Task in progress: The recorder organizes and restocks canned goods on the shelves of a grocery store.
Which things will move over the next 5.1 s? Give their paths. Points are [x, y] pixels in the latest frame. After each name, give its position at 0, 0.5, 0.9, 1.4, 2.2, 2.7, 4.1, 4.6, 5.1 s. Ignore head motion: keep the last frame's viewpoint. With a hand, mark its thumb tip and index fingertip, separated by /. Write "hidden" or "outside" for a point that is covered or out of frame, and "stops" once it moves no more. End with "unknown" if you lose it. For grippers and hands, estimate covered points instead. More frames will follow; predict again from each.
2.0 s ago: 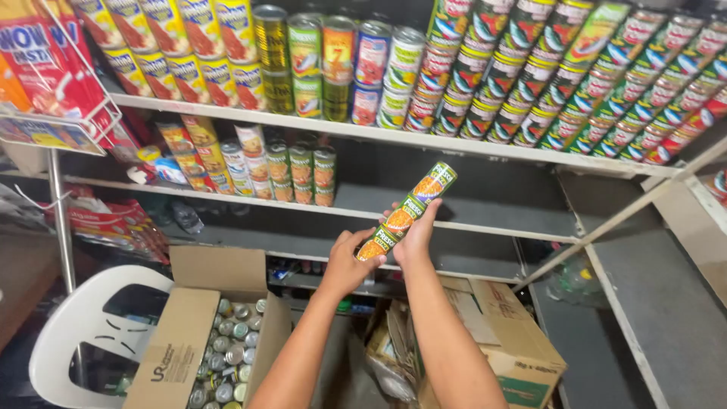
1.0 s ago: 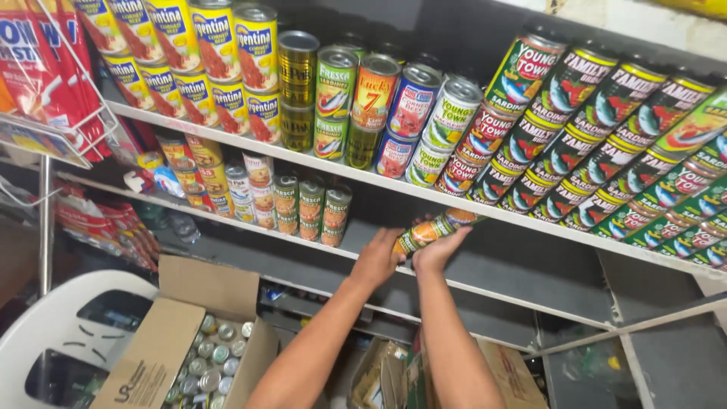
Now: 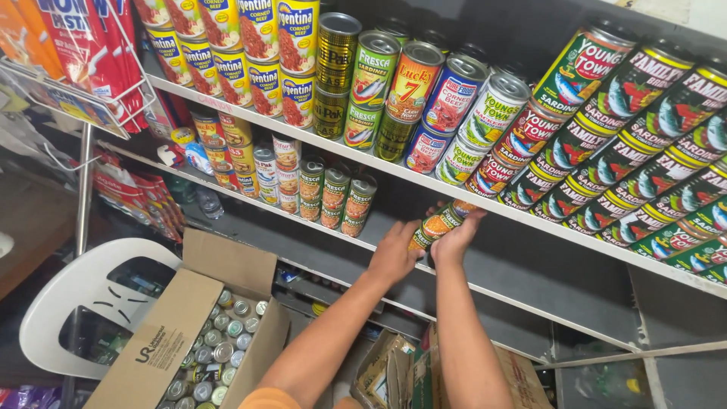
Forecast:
stacked pair of green and orange Fresca cans: [432, 231] [442, 234] [445, 234] [436, 228] [437, 228] [448, 233] [389, 225] stops
green and orange Fresca can: [461, 209] [483, 218] [491, 221] [465, 212] [477, 216] [494, 228] [426, 238] [416, 238] [416, 238]
left hand: [422, 253]/[419, 222] [429, 254]/[431, 226] [426, 254]/[427, 224] [432, 248]/[425, 219] [430, 247]/[427, 220] [433, 254]/[433, 223] [396, 248]/[373, 226] [371, 256]/[361, 242] [343, 248]/[330, 237]
right hand: [487, 212]/[463, 195] [504, 227]/[478, 204] [505, 232]/[483, 207] [481, 218]/[466, 200] [469, 214]/[487, 201] [474, 223]/[505, 210] [410, 244]/[433, 233] [392, 252]/[409, 242] [370, 249]/[388, 232]

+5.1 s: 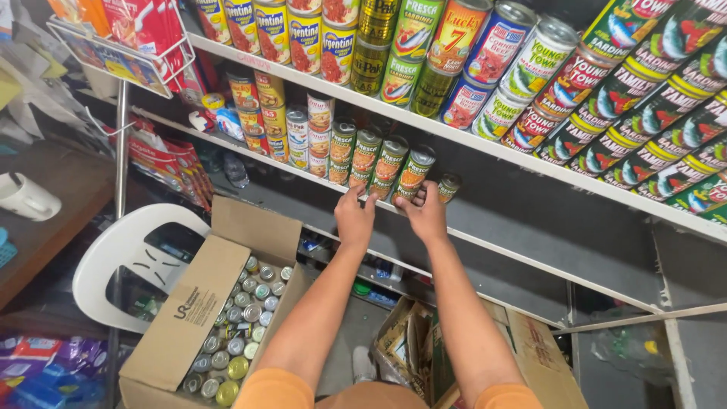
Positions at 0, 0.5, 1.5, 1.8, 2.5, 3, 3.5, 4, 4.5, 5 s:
green and orange Fresca can: [446, 189] [446, 189] [436, 182] [426, 180] hidden hidden hidden hidden hidden hidden
left hand: [374, 196]/[361, 186] [377, 196]/[366, 186] [412, 206]/[405, 201] [394, 198]/[384, 189] [393, 192]/[378, 177] [391, 184]/[376, 173] [390, 187]/[377, 175] [381, 219]/[376, 211] [413, 257]/[418, 240] [592, 372]/[604, 355]
right hand: [398, 200]/[416, 184] [392, 200]/[411, 183] [427, 193]/[442, 180] [416, 187]/[420, 165] [403, 189]/[394, 186] [400, 169]/[394, 165] [402, 167]/[398, 167] [433, 204]/[433, 194] [444, 265]/[453, 244] [626, 403]/[653, 386]

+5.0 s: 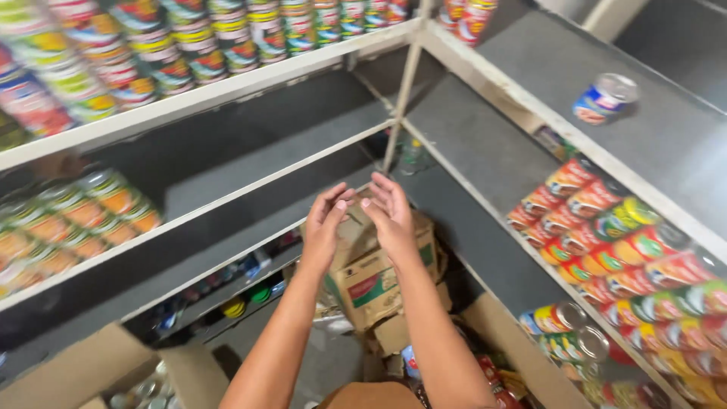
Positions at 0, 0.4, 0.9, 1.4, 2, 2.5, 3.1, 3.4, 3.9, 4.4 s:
small blue Vienna sausage can: [604, 99] [604, 99] [602, 95] [600, 104] [604, 102] [609, 105] [597, 112] stops
left hand: [342, 204]/[344, 186] [502, 195]/[506, 173] [610, 81]/[621, 41] [608, 79]/[604, 61] [598, 101]/[613, 58] [601, 101]/[617, 49] [543, 174]/[548, 147] [549, 199]/[559, 158] [535, 214]/[545, 195] [534, 210]/[544, 192]
right hand: [365, 203]/[373, 178] [496, 195]/[516, 166] [643, 80]/[682, 76] [625, 89]/[637, 84] [608, 111]/[642, 77] [634, 99]/[663, 76] [698, 189]/[722, 186] [563, 225]/[575, 213] [525, 238]/[538, 230] [520, 233]/[532, 225]

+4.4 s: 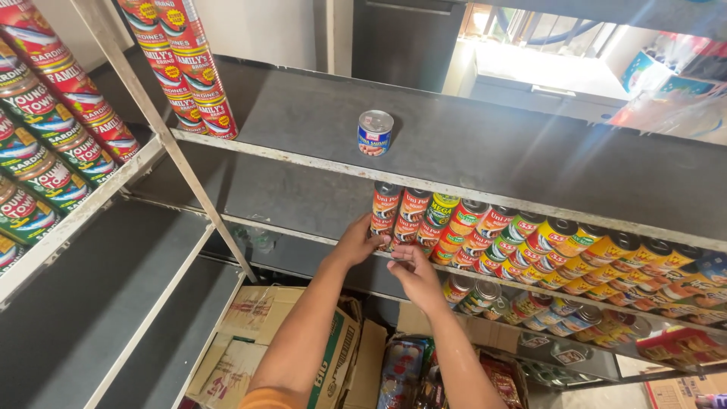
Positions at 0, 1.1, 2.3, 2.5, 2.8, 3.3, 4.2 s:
stacked pair of red Uni-Pak squid cans: [382, 228] [340, 251] [136, 359] [116, 403] outside outside outside
red Uni-Pak squid can: [386, 199] [342, 210] [88, 283] [49, 334] outside outside outside
left hand: [388, 239]/[385, 218] [347, 265]/[339, 240] [190, 367]/[127, 370] [179, 407]/outside outside outside outside
right hand: [391, 264]/[394, 249] [328, 230]/[337, 212] [89, 316]/[71, 312] [55, 387]/[33, 368] outside outside outside

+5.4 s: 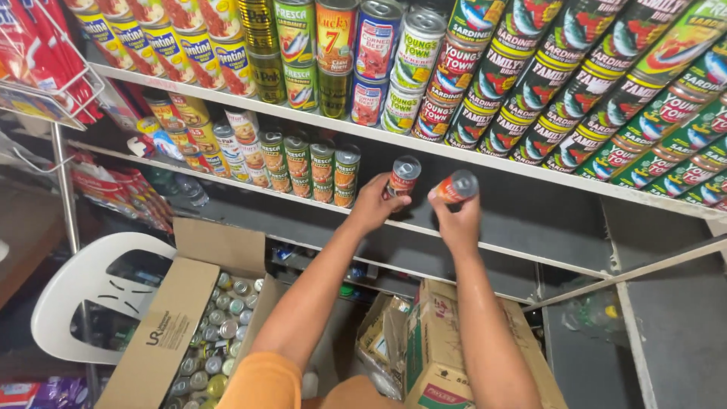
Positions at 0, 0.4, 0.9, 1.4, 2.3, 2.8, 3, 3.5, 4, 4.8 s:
stacked pair of red Uni-Pak squid cans: [400, 183] [406, 186] [405, 193] [407, 190] [408, 193] [407, 191] [407, 191] [407, 188] [399, 185] [373, 169]
red Uni-Pak squid can: [454, 189] [433, 203] stops
left hand: [409, 203]/[401, 180] [412, 206]/[403, 184] [404, 216]/[387, 192] [398, 206]/[391, 190] [391, 200]/[391, 190] [393, 200]/[390, 189] [394, 202]/[391, 191] [389, 200]/[390, 190] [390, 215]/[385, 197] [344, 209]/[333, 197]
right hand: [432, 194]/[447, 185] [415, 215]/[434, 198] [417, 211]/[433, 195] [410, 211]/[425, 186] [399, 211]/[421, 187] [401, 205]/[412, 190] [403, 202]/[407, 190] [404, 203]/[407, 192] [393, 204]/[400, 194] [367, 186]/[378, 172]

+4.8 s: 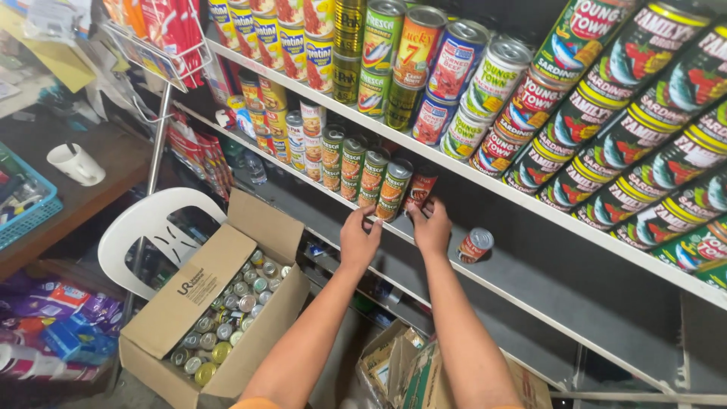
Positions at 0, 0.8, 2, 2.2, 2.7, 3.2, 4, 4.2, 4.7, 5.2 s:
red Uni-Pak squid can: [475, 245] [475, 245] [475, 245] [475, 245] [475, 245] [431, 228] [399, 215] stops
left hand: [379, 220]/[372, 206] [377, 225]/[370, 209] [381, 226]/[374, 208] [381, 226]/[374, 208] [444, 242]/[445, 225] [426, 240]/[422, 217] [386, 241]/[384, 220] [380, 236]/[378, 216] [375, 230]/[373, 210] [375, 229]/[374, 210]
right hand: [409, 205]/[425, 195] [408, 197]/[416, 178] [410, 191]/[413, 176] [408, 190]/[410, 177] [491, 263]/[505, 245] [429, 242]/[446, 230] [401, 231]/[418, 213] [438, 195]/[425, 194] [437, 189]/[416, 191] [437, 192]/[418, 193]

